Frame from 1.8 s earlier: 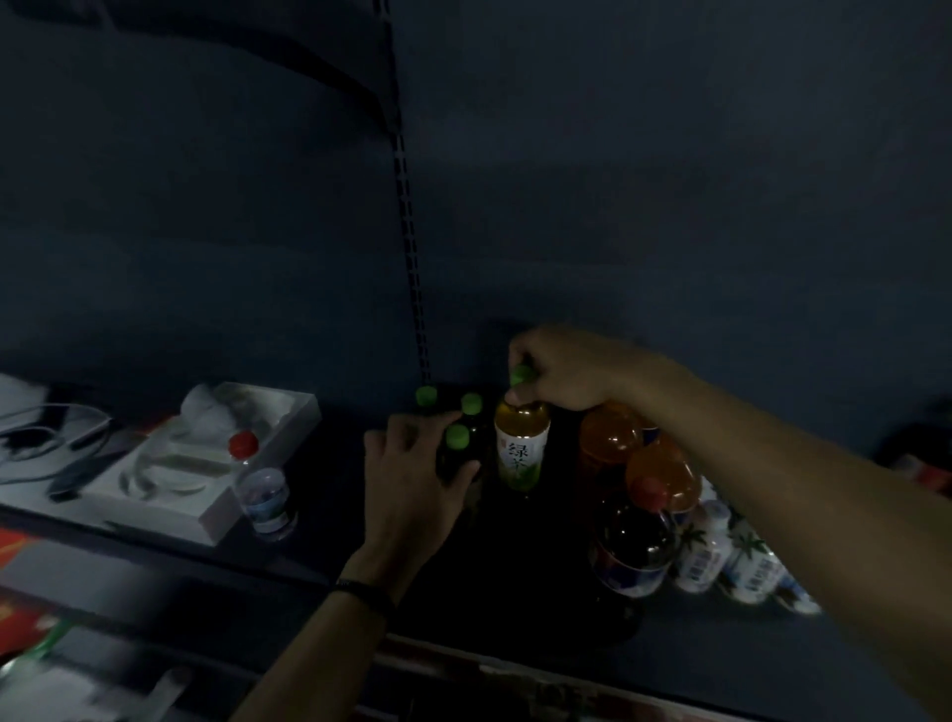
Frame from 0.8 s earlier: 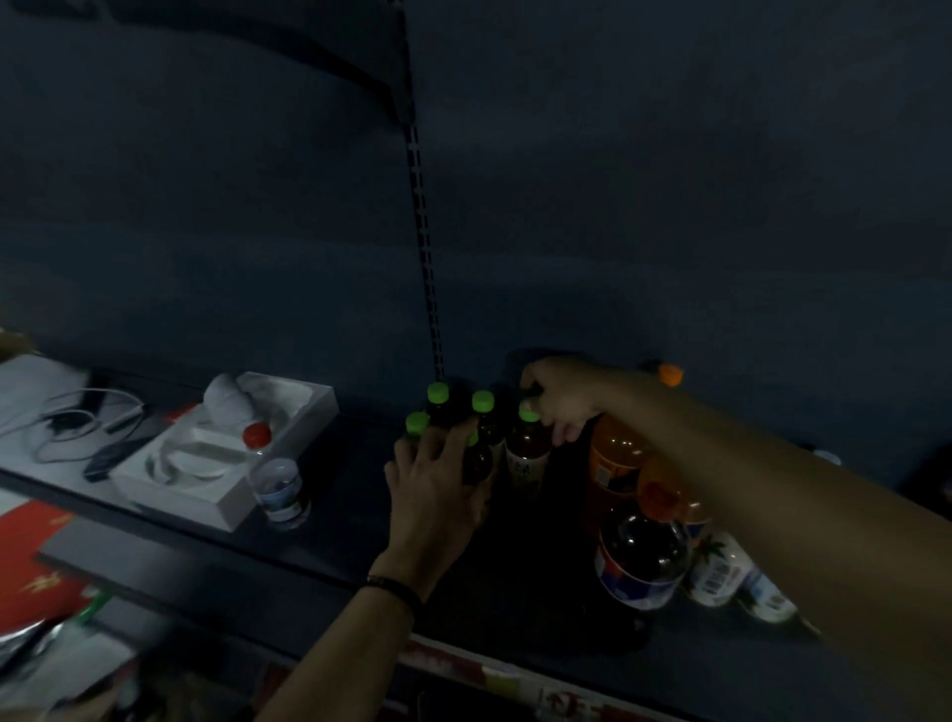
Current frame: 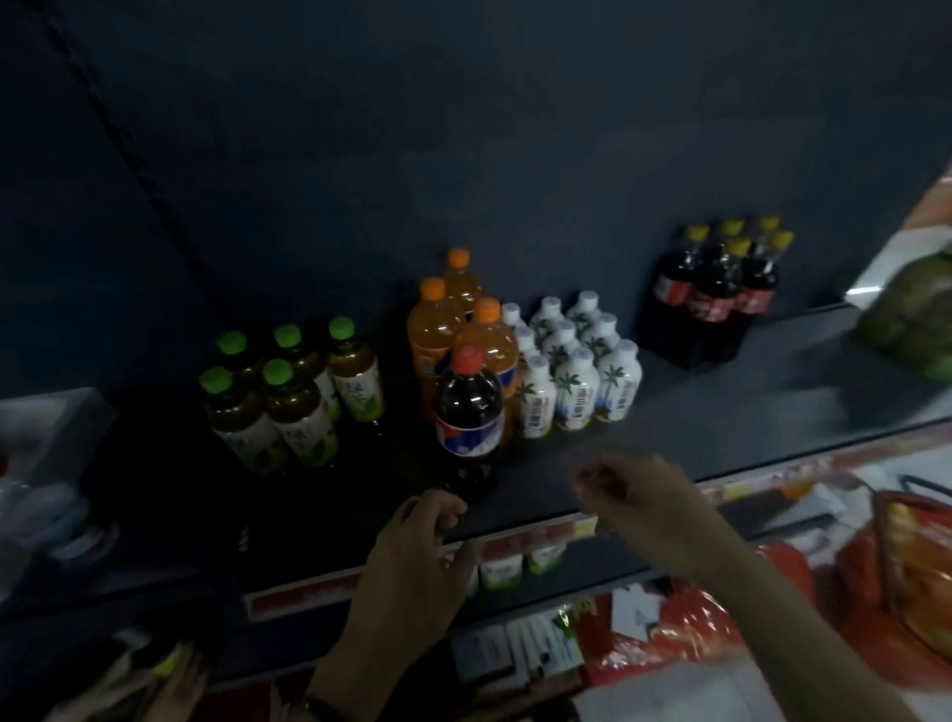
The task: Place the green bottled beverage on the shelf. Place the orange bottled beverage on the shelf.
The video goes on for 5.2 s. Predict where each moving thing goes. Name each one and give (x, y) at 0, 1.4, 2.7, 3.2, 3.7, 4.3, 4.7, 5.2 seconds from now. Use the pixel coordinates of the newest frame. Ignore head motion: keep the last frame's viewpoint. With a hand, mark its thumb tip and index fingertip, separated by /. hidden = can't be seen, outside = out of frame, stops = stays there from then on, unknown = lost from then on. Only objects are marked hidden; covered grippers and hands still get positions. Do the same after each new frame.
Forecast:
orange soda bottle: (489, 354) (554, 381) outside (874, 508) (800, 469) (808, 464) (800, 472) (800, 472)
left hand: (477, 533)/(465, 512) (530, 493)/(490, 417) unknown
right hand: (580, 486)/(587, 500) (536, 299)/(547, 292) outside (885, 525)/(880, 497) (807, 521)/(794, 487) (801, 516)/(793, 489) (754, 531)/(741, 516) (717, 509)/(727, 481)

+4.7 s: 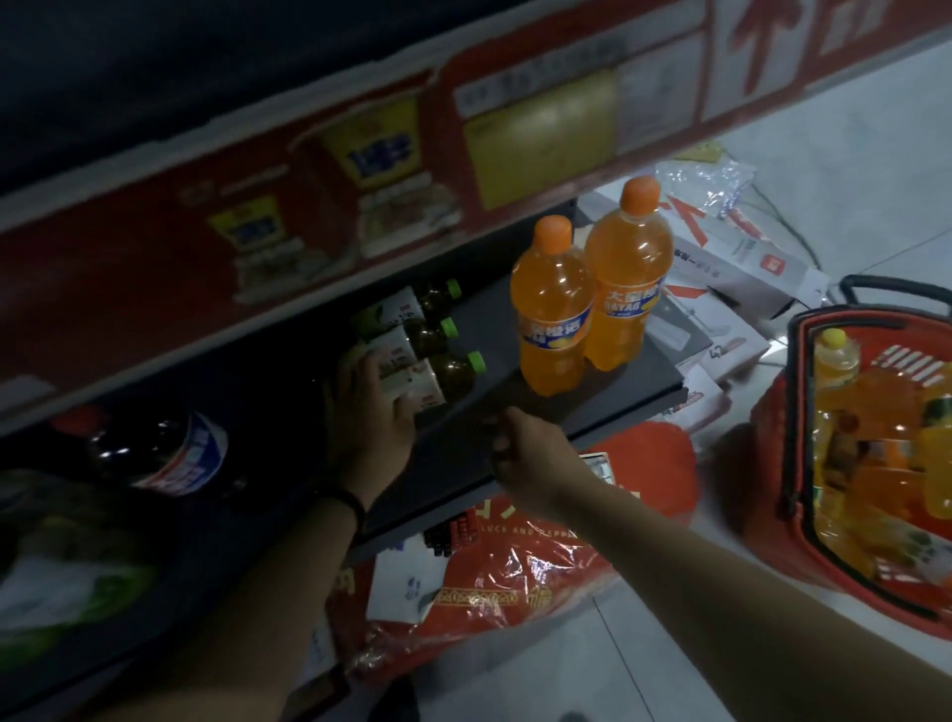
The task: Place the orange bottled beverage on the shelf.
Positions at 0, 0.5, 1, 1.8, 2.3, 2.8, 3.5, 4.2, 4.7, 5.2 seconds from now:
small green tea bottle: (416, 387) (423, 425) (434, 483) hidden hidden hidden hidden hidden hidden hidden
small green tea bottle: (390, 350) (401, 381) (376, 495) hidden hidden hidden hidden hidden hidden hidden
left hand: (410, 402)/(387, 351) (417, 403)/(388, 386) (403, 510)/(390, 489) unknown
right hand: (502, 460)/(488, 431) (443, 427)/(468, 366) (451, 465)/(447, 471) unknown

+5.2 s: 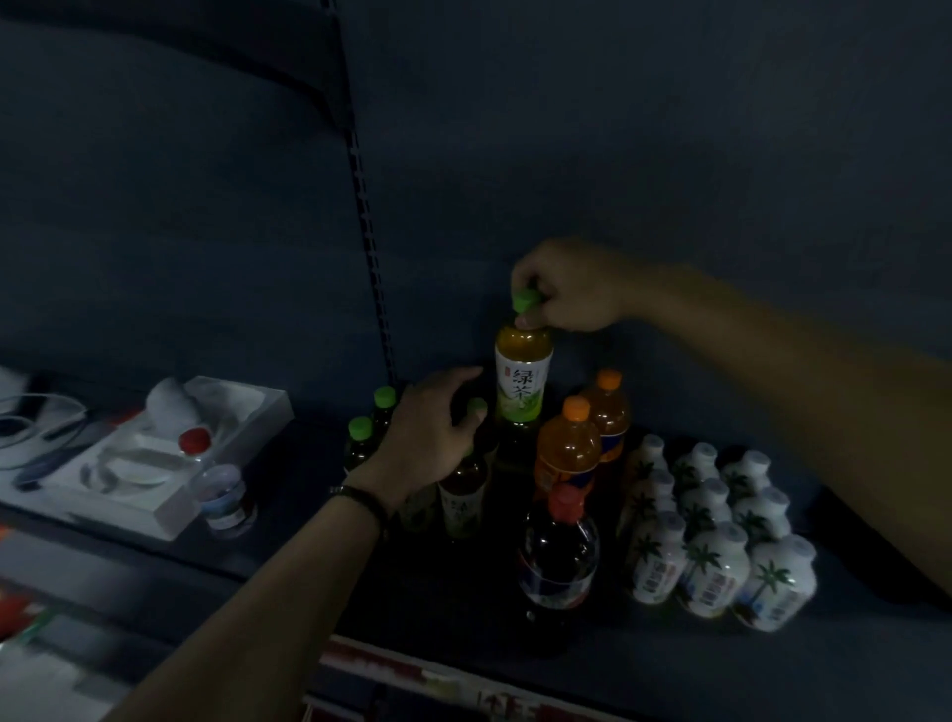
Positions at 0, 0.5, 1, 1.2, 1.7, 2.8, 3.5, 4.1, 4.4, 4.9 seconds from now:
small green tea bottle: (522, 380) (523, 421) (518, 452) (517, 459) stops
orange soda bottle: (568, 451) (568, 451) (568, 451) (568, 451) (568, 451) outside outside outside outside outside
left hand: (490, 406)/(482, 366) (483, 418)/(498, 390) (481, 419)/(493, 390) (480, 421)/(492, 390) (490, 417)/(496, 379) outside/(850, 508) unknown
right hand: (518, 322)/(529, 311) (520, 380)/(522, 372) (513, 425)/(522, 411) (510, 436)/(529, 422) (525, 379)/(544, 382) outside unknown

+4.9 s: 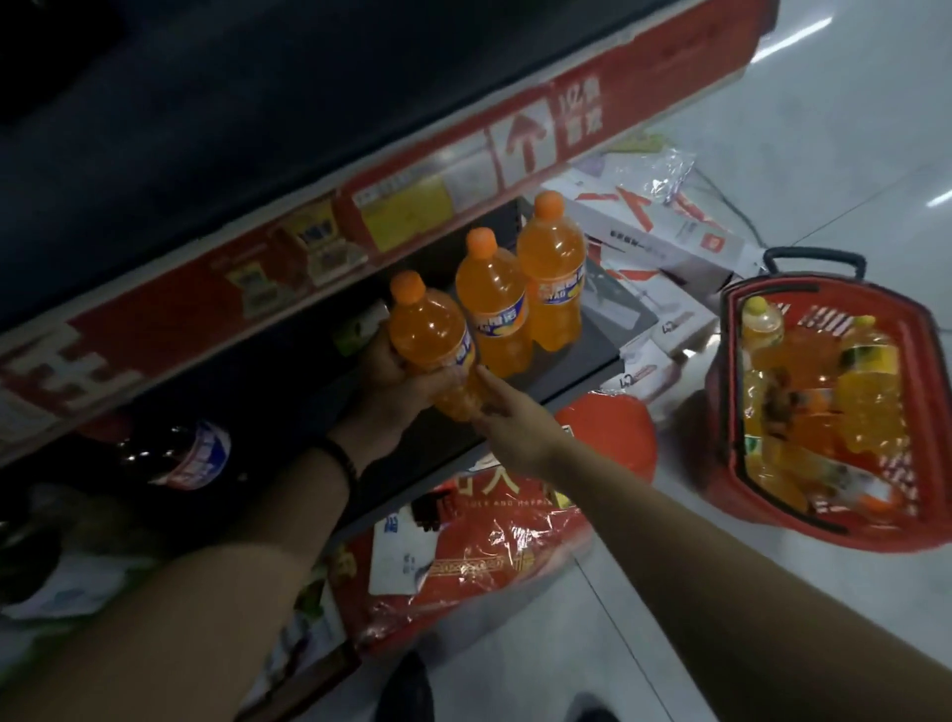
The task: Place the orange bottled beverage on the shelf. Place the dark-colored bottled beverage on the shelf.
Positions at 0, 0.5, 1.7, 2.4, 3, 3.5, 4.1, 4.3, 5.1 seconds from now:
orange soda bottle: (437, 345) (437, 333) (386, 373) stops
dark soda bottle with red cap: hidden hidden hidden hidden hidden hidden outside (267, 571) (289, 416)
right hand: (464, 407)/(474, 361) (476, 386)/(526, 305) unknown

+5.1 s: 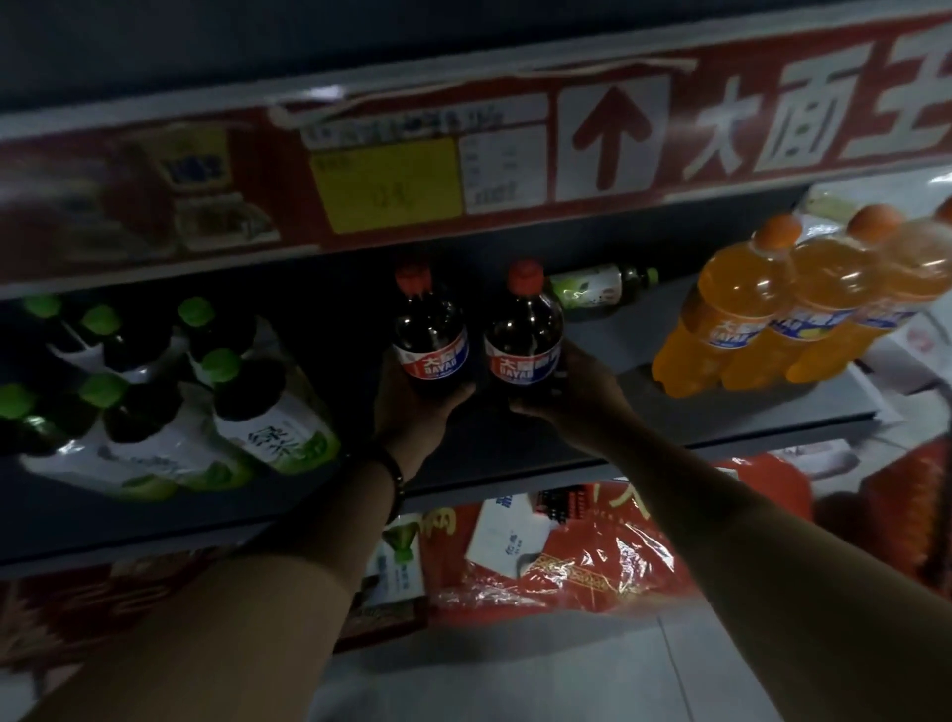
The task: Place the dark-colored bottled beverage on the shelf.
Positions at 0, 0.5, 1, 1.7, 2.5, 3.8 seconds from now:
orange soda bottle: outside outside outside outside hidden (907, 393)
dark soda bottle with red cap: (431, 345) (442, 358) stops
left hand: (474, 389)/(422, 342) (481, 414)/(442, 369) (453, 604)/(459, 549) unknown
right hand: (515, 410)/(530, 356) (517, 412)/(529, 359) (572, 554)/(554, 525) unknown

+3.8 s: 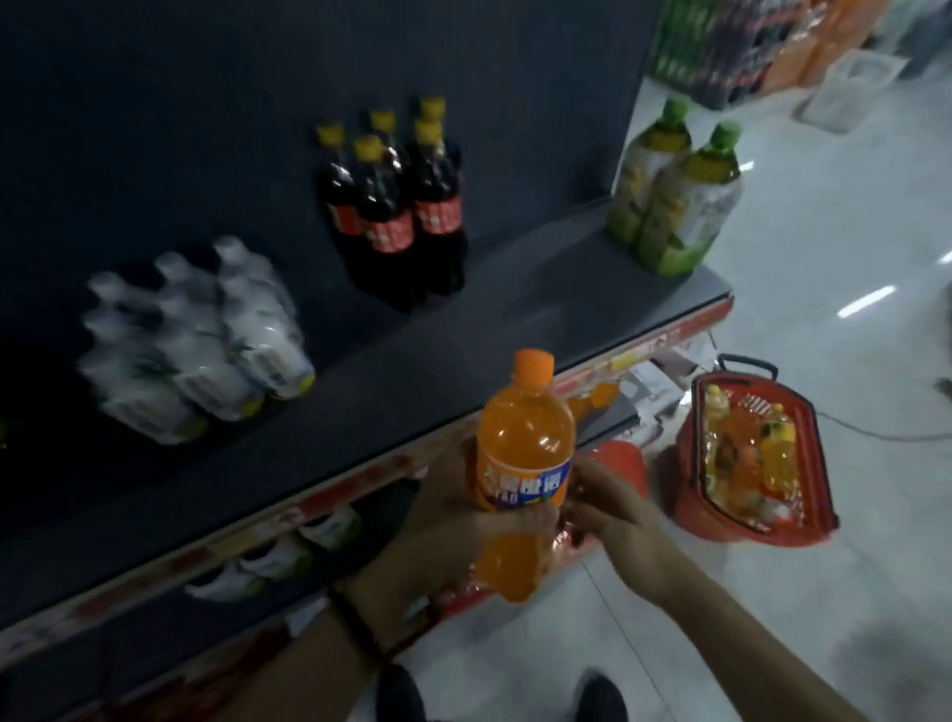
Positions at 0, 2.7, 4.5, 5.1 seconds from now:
small green tea bottle: (479, 391) (479, 391) (480, 403) (499, 490)
orange soda bottle: (522, 476) (526, 407) (515, 421) (515, 421)
left hand: (541, 516)/(527, 444) (534, 422)/(495, 399) (465, 503)/(460, 467) (479, 487)/(485, 485)
right hand: (569, 506)/(540, 479) (547, 372)/(552, 359) (470, 435)/(469, 431) (497, 508)/(506, 483)

